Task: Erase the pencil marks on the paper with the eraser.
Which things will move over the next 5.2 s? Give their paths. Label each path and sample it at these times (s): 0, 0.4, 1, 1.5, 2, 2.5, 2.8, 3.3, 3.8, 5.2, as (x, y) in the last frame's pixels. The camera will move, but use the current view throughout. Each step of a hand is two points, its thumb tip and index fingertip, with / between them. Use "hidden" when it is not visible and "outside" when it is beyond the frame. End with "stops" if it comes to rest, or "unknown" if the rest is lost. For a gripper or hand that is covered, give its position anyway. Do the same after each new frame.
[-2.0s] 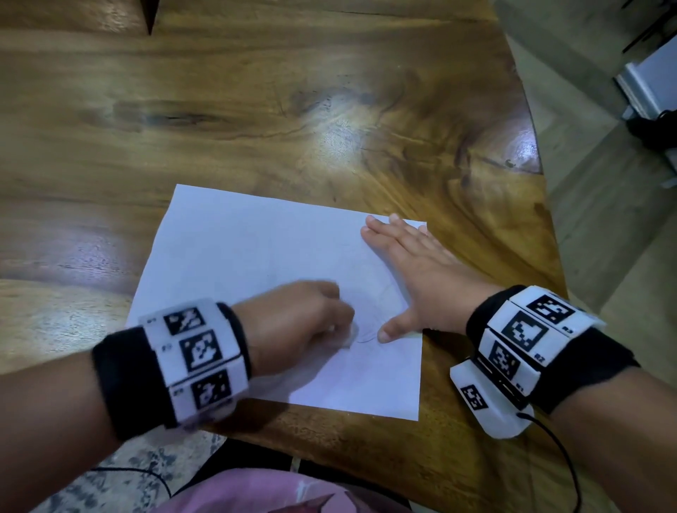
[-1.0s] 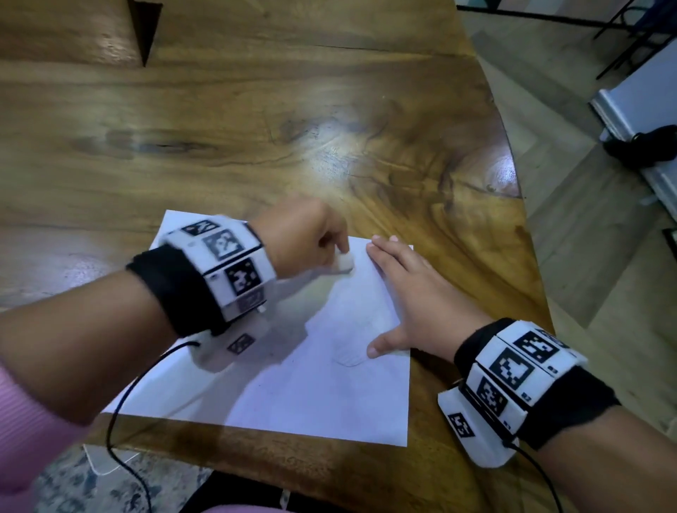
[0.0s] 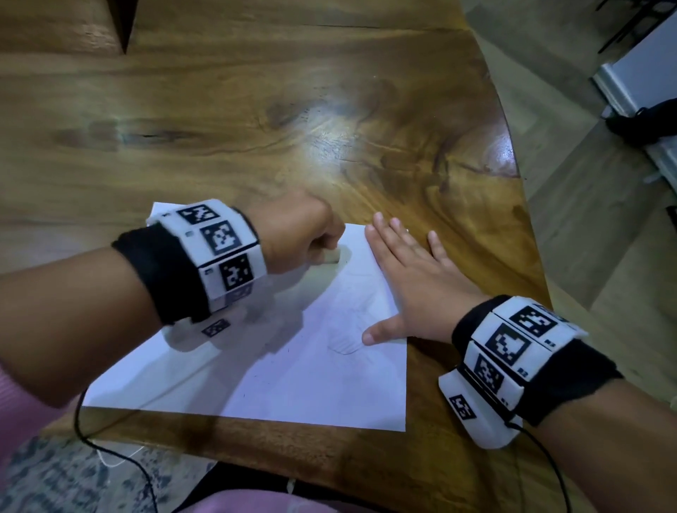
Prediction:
small white eraser: (329, 256) (327, 252) (324, 276) (329, 295) (349, 282) (343, 316) (369, 246) (353, 273) (371, 258) (391, 284)
left hand: (331, 251)/(325, 247) (327, 249)/(324, 241) (323, 274)/(324, 270) (323, 283)/(326, 291) (353, 275)/(346, 271) (344, 311)/(335, 309) (368, 238)/(362, 236) (355, 266)/(354, 259) (379, 259)/(375, 252) (386, 275)/(388, 273)
right hand: (355, 344)/(368, 223) (354, 343)/(367, 222) (355, 343)/(366, 222) (371, 340)/(367, 225) (370, 354)/(377, 230) (370, 355)/(376, 232) (370, 355)/(376, 232) (379, 359)/(387, 227) (379, 361)/(387, 231) (377, 365)/(386, 232)

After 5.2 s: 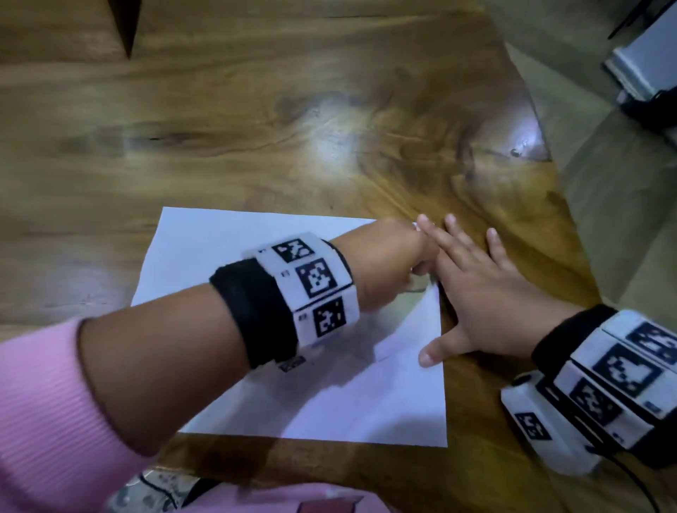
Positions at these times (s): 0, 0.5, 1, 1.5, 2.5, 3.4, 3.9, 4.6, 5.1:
small white eraser: (420, 281) (399, 311) (386, 368) (385, 333) (371, 278) (389, 277) (350, 356) (404, 316) (413, 329)
left hand: (414, 272)/(415, 270) (401, 298)/(389, 300) (385, 354)/(373, 361) (380, 316)/(381, 321) (377, 272)/(376, 266) (393, 274)/(389, 267) (347, 345)/(336, 351) (406, 309)/(400, 311) (411, 313)/(411, 316)

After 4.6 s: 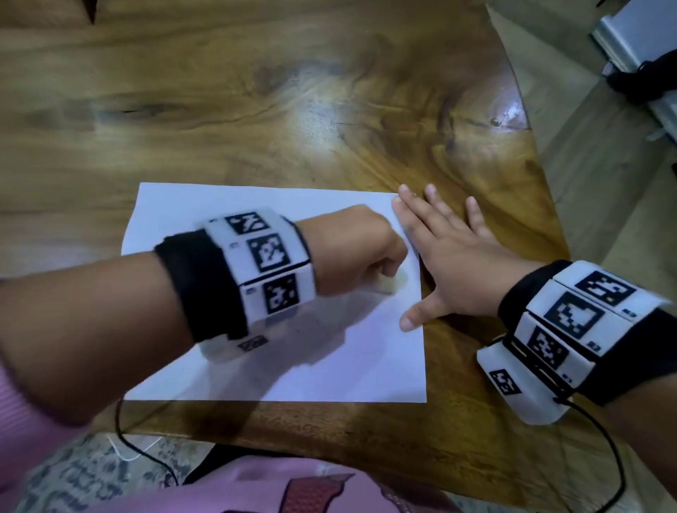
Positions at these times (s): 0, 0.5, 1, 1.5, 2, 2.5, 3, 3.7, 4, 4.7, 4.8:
small white eraser: (386, 283) (395, 296) (372, 303) (339, 331) (338, 332) (368, 296) (369, 280) (361, 350) (391, 336) (395, 314) (390, 322)
left hand: (388, 277)/(382, 279) (393, 281)/(393, 284) (375, 292)/(362, 294) (339, 321)/(330, 325) (335, 317)/(339, 324) (371, 295)/(364, 298) (374, 277)/(371, 278) (359, 339)/(354, 339) (391, 323)/(379, 332) (388, 305)/(384, 310) (390, 314)/(376, 321)

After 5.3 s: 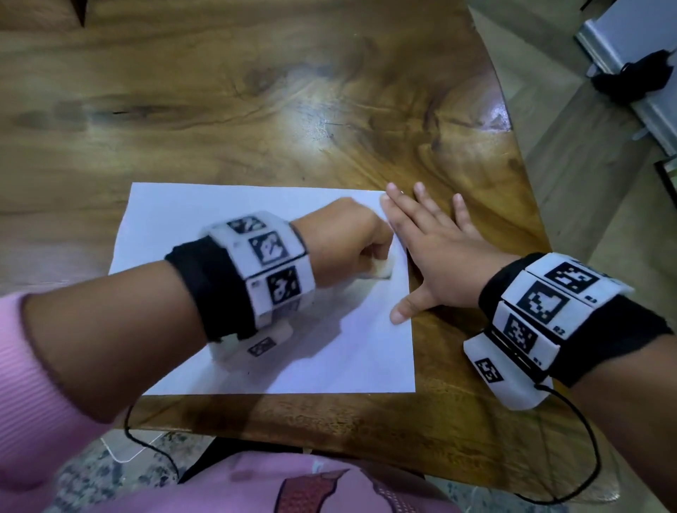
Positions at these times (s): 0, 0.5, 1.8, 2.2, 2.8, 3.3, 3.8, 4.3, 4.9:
small white eraser: (380, 270) (350, 310) (308, 327) (321, 318) (350, 278) (336, 348) (343, 353) (352, 309) (326, 319)
left hand: (385, 260)/(381, 258) (350, 300)/(338, 304) (299, 316)/(305, 318) (313, 311)/(298, 314) (359, 276)/(348, 274) (333, 337)/(332, 341) (346, 342)/(335, 346) (353, 302)/(343, 306) (324, 307)/(318, 311)
right hand: (383, 330)/(383, 195) (383, 330)/(383, 194) (374, 328)/(360, 206) (370, 346)/(363, 208) (371, 357)/(363, 210) (364, 357)/(355, 234) (363, 375)/(359, 233) stops

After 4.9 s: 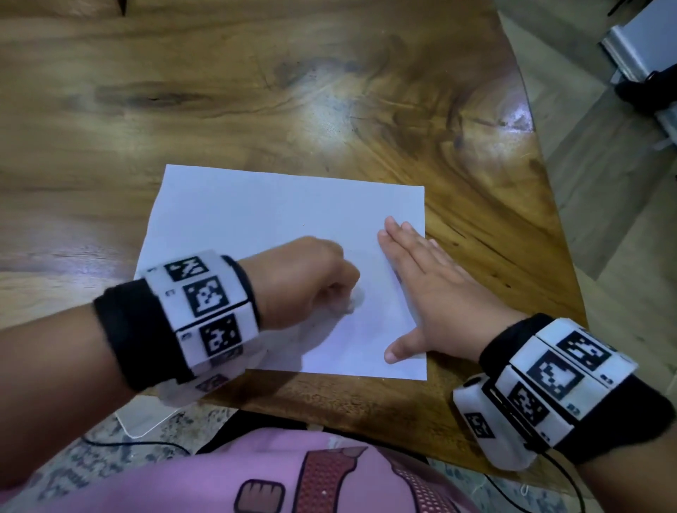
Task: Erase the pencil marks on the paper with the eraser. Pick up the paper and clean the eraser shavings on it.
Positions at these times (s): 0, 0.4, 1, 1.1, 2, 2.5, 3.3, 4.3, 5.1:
small white eraser: (345, 305) (356, 284) (361, 352) (381, 316) (363, 295) (367, 262) (287, 127) stops
left hand: (343, 294)/(337, 297) (359, 277)/(353, 277) (364, 341)/(353, 345) (384, 303)/(379, 309) (359, 286)/(352, 292) (367, 252)/(361, 257) (279, 116)/(287, 111) (196, 234)/(192, 172) (163, 289)/(142, 235)
right hand: (377, 362)/(379, 225) (375, 363)/(372, 225) (375, 361)/(378, 221) (374, 362)/(379, 219) (375, 363)/(381, 220) (376, 362)/(378, 220) (372, 360)/(379, 218) (384, 235)/(401, 217) (410, 230)/(395, 218)

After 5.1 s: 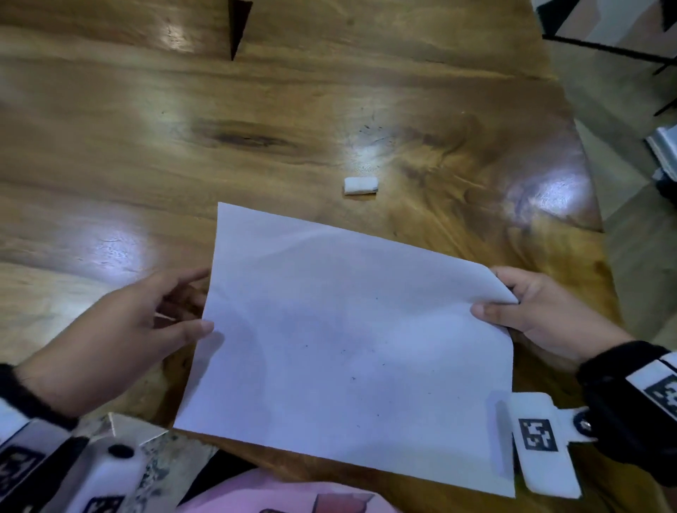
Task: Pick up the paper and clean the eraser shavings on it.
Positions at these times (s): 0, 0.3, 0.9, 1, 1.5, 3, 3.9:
white sheet of paper: (354, 344) (338, 352) (27, 502) outside outside (85, 481) (85, 476)
left hand: (223, 327)/(223, 275) (194, 403)/(202, 323) outside outside outside outside/(85, 496) outside/(76, 486)
right hand: (469, 311)/(456, 296) (455, 295)/(441, 279) (191, 336)/(169, 324) (125, 362)/(96, 357) (7, 463)/outside (154, 424)/(163, 396) (148, 419)/(171, 406)

